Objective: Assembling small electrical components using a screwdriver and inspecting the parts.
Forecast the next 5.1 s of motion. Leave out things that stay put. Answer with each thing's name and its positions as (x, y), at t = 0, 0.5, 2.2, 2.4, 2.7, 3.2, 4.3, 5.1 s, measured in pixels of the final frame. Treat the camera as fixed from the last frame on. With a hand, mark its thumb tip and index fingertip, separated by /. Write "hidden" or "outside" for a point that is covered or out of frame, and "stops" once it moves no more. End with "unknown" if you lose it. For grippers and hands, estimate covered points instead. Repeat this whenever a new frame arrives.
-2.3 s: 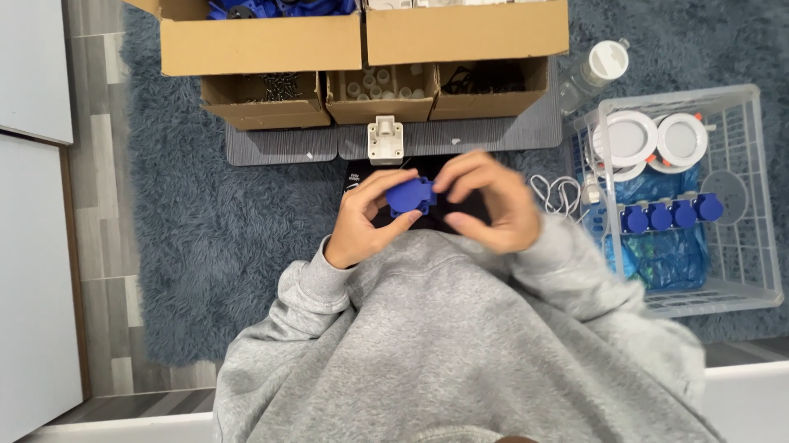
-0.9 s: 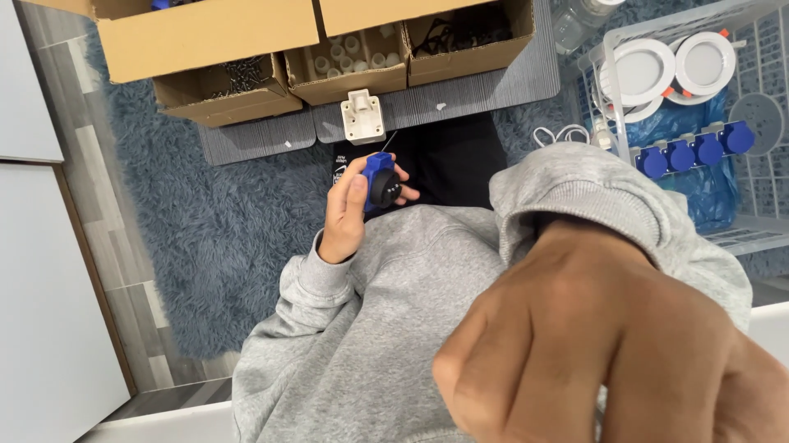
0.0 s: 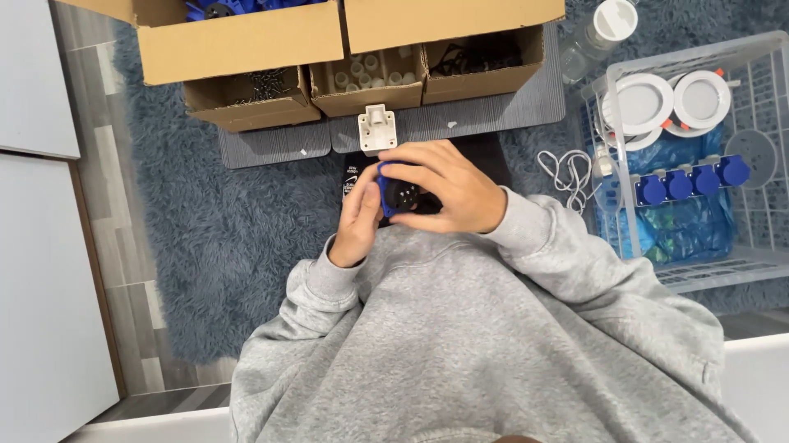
blue and black socket with flip lid: (397, 192) (408, 205) hidden hidden hidden hidden hidden hidden
left hand: (364, 188)/(388, 164) (373, 185)/(408, 186) unknown
right hand: (389, 215)/(382, 169) (408, 229)/(404, 183) (440, 141)/(437, 128) (443, 138)/(437, 135) (408, 131)/(398, 125) (381, 130)/(372, 123) (377, 133)/(374, 133) (377, 134)/(372, 135)

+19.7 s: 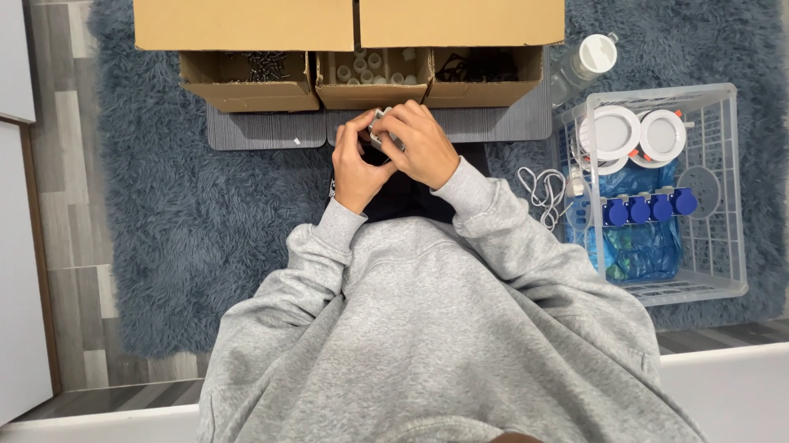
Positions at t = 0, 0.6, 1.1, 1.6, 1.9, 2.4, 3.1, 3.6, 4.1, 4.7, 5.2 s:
right hand: (383, 132)/(378, 136) (383, 131)/(378, 133) (383, 131)/(378, 133) (384, 132)/(378, 133) (385, 131)/(379, 132) (384, 132)/(379, 134) (383, 134)/(379, 135) (385, 132)/(380, 134) (387, 131)/(383, 134) (386, 140)/(384, 144) (403, 132)/(398, 127)

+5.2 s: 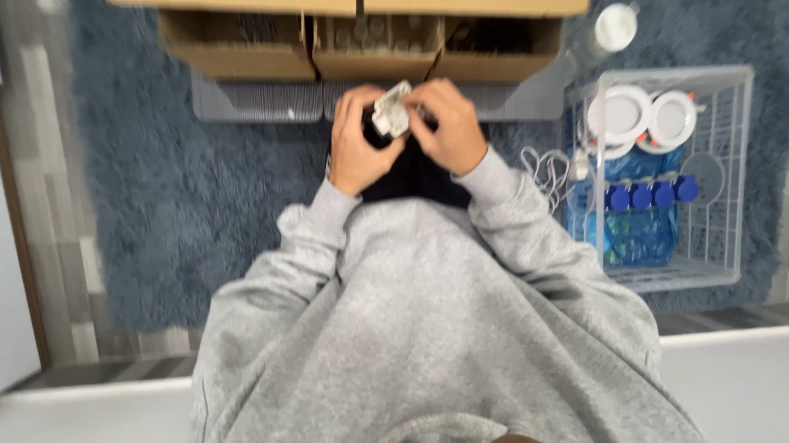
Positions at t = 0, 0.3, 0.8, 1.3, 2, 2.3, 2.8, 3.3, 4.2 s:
left hand: (402, 131)/(384, 95) (404, 137)/(383, 106) (408, 132)/(384, 104) (420, 127)/(386, 102) stops
right hand: (411, 108)/(405, 103) (410, 111)/(404, 101) (390, 110)/(385, 108) (391, 101)/(386, 101) (395, 102)/(389, 103) stops

